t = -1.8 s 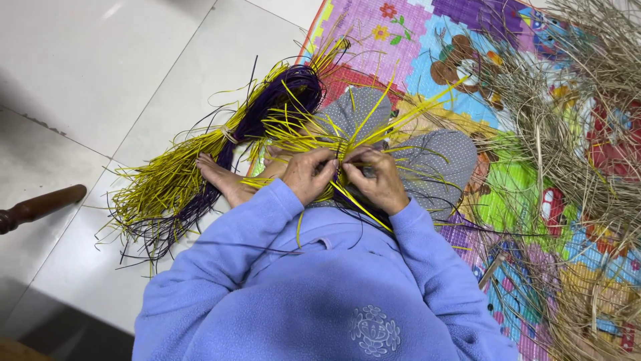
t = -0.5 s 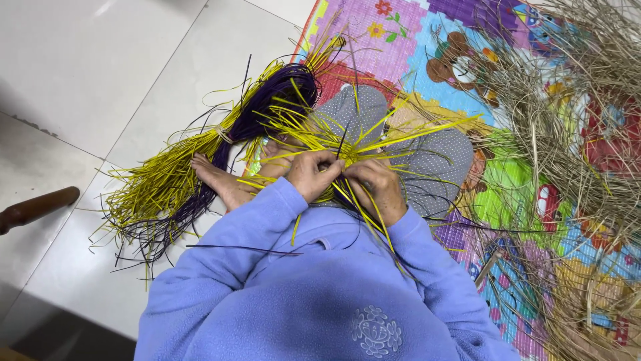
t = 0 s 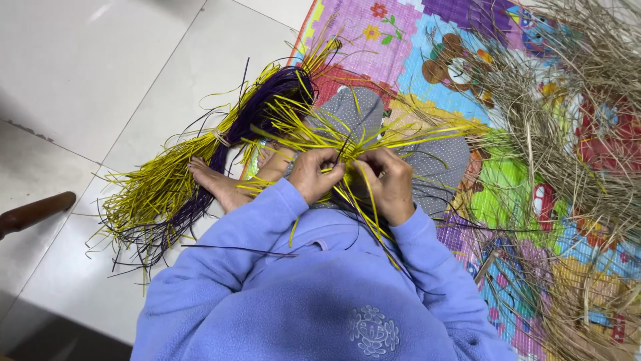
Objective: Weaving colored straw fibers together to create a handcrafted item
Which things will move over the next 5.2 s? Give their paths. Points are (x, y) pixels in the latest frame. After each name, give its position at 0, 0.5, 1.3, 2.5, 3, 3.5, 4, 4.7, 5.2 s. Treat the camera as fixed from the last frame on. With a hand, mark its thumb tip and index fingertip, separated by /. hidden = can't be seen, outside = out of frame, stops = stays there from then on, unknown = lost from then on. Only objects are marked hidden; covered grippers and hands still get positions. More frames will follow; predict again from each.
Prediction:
yellow and purple straw weaving: (349, 158) (353, 158) (348, 159) (346, 169) (336, 169) (334, 165) (343, 166) stops
left hand: (342, 169)/(336, 170) (347, 166)/(348, 165) (346, 166)/(339, 163) (333, 171)/(328, 172) (321, 169)/(319, 169) (328, 173)/(329, 173) (337, 172)/(339, 171) (337, 176)/(336, 174) (333, 167)/(331, 160)
right hand: (355, 162)/(360, 161) (354, 171)/(357, 167) (350, 180)/(348, 170) (287, 230)/(306, 221) (343, 193)/(340, 168) (341, 180)/(333, 170) (349, 175)/(346, 167) (344, 168)/(342, 163) (346, 165)/(344, 161)

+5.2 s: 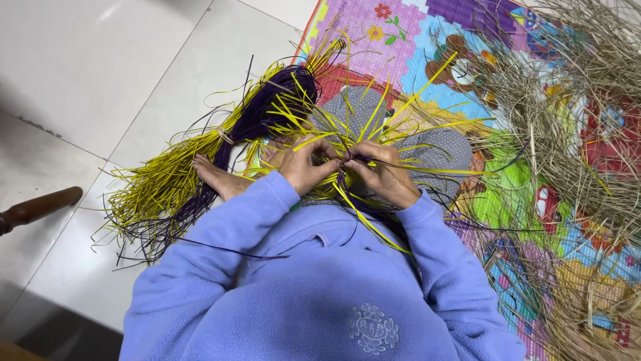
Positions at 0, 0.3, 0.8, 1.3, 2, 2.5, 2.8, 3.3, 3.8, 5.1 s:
yellow and purple straw weaving: (344, 161) (343, 159) (346, 162) (345, 164) (348, 157) (349, 158) (350, 154) (352, 154) (353, 152) (360, 159)
left hand: (336, 165)/(334, 158) (339, 167)/(338, 168) (342, 172)/(337, 173) (340, 165)/(342, 163) (345, 168)/(340, 167) (342, 164)/(345, 162) (343, 165)/(342, 163) (350, 166)/(349, 165) (347, 166)/(348, 165) (356, 163)/(348, 161)
right hand: (349, 163)/(347, 159) (348, 166)/(345, 163) (349, 161)/(347, 158) (348, 162)/(346, 157) (353, 154)/(352, 151) (350, 172)/(351, 166) (357, 160)/(354, 157) (353, 160)/(356, 154) (362, 162)/(364, 159) (444, 201)/(409, 182)

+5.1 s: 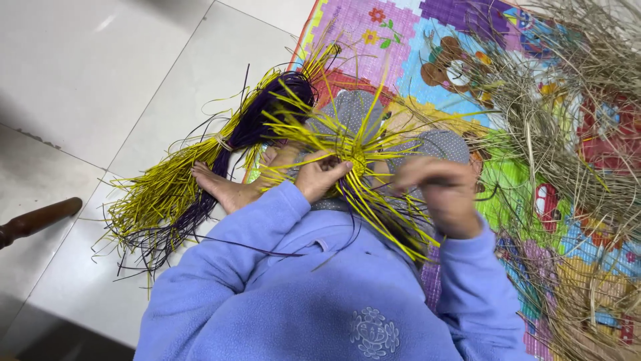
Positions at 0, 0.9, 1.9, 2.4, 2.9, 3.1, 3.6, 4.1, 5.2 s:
yellow and purple straw weaving: (355, 162) (349, 163) (339, 172) (332, 174) (321, 170) (323, 170) (330, 169) (331, 166) (336, 165)
left hand: (351, 166)/(343, 165) (343, 171)/(345, 163) (323, 184)/(318, 185) (317, 183)/(319, 185) (315, 184)/(319, 181) (318, 182)/(323, 180) (324, 183)/(329, 179) (324, 179)/(324, 182) (328, 178)/(332, 176)
right hand: (435, 201)/(401, 183) (350, 172)/(355, 168) (314, 215)/(298, 210) (346, 185)/(340, 171) (325, 175)/(324, 172) (324, 175)/(330, 171) (331, 183)/(327, 184) (331, 173)/(329, 171) (336, 184)/(335, 178)

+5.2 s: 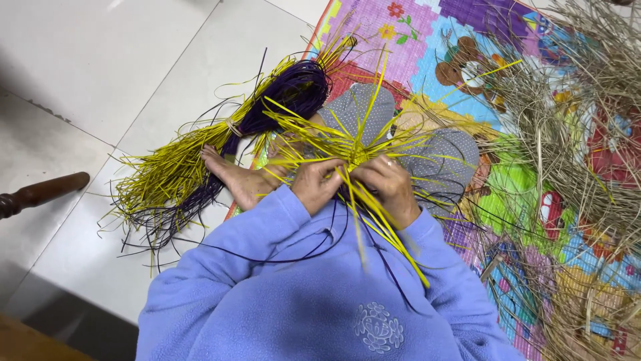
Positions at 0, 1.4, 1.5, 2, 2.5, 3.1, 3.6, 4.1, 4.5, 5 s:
left hand: (342, 173)/(346, 171) (349, 169)/(339, 167) (347, 168)/(337, 173) (345, 171)/(352, 162) (345, 160)/(341, 168) (339, 167)/(335, 168) (338, 168)/(338, 168) (335, 170)/(343, 165) (342, 173)/(340, 171) (338, 166)/(341, 166)
right hand: (352, 179)/(351, 173) (361, 170)/(351, 164) (357, 168)/(351, 158) (354, 172)/(354, 164) (329, 200)/(318, 194) (364, 177)/(357, 166) (349, 161)/(346, 160) (350, 174)/(351, 172) (347, 159)/(343, 157) (354, 171)/(351, 168)

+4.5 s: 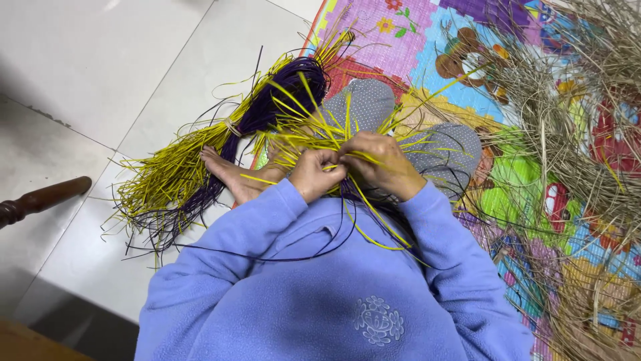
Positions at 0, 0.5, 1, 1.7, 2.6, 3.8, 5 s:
yellow and purple straw weaving: (340, 158) (344, 157) (345, 155) (355, 156) (353, 160) (360, 162) (357, 168)
left hand: (341, 171)/(339, 168) (336, 164)/(339, 163) (346, 170)/(339, 172) (345, 166)/(346, 167) (350, 168)/(344, 169) (354, 161)/(343, 168) (361, 172)/(340, 179)
right hand: (344, 157)/(340, 155) (351, 169)/(349, 166) (350, 151)/(351, 150) (360, 171)/(354, 165) (363, 154)/(363, 151) (363, 181)/(364, 176) (364, 131)/(374, 138)

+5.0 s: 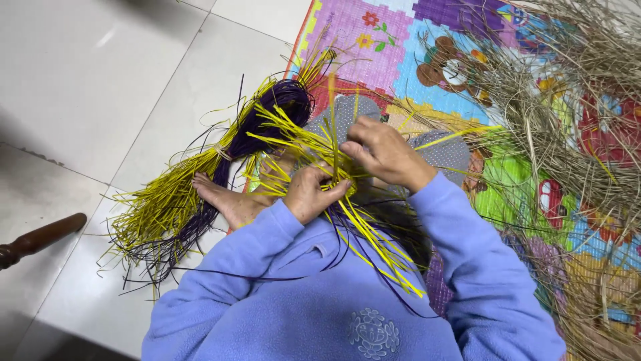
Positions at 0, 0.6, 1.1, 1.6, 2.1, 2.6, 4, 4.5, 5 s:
yellow and purple straw weaving: (343, 180) (337, 171) (326, 161) (324, 165) (327, 169) (355, 197) (333, 185) stops
tied bundle of yellow and purple straw: (223, 152) (223, 152) (223, 152) (223, 152) (223, 152) (223, 152) (223, 152) (207, 153) (190, 157)
left hand: (348, 184)/(328, 192) (343, 175)/(331, 177) (330, 164)/(317, 160) (330, 156)/(322, 150) (304, 144)/(315, 151) (347, 282)/(372, 254) (249, 105)/(249, 102) (255, 107)/(242, 117) (255, 143)/(242, 127)
right hand: (345, 144)/(356, 150) (343, 161)/(354, 138) (366, 189)/(363, 175) (374, 180)/(365, 179) (403, 193)/(402, 193) (413, 219)/(414, 218) unknown

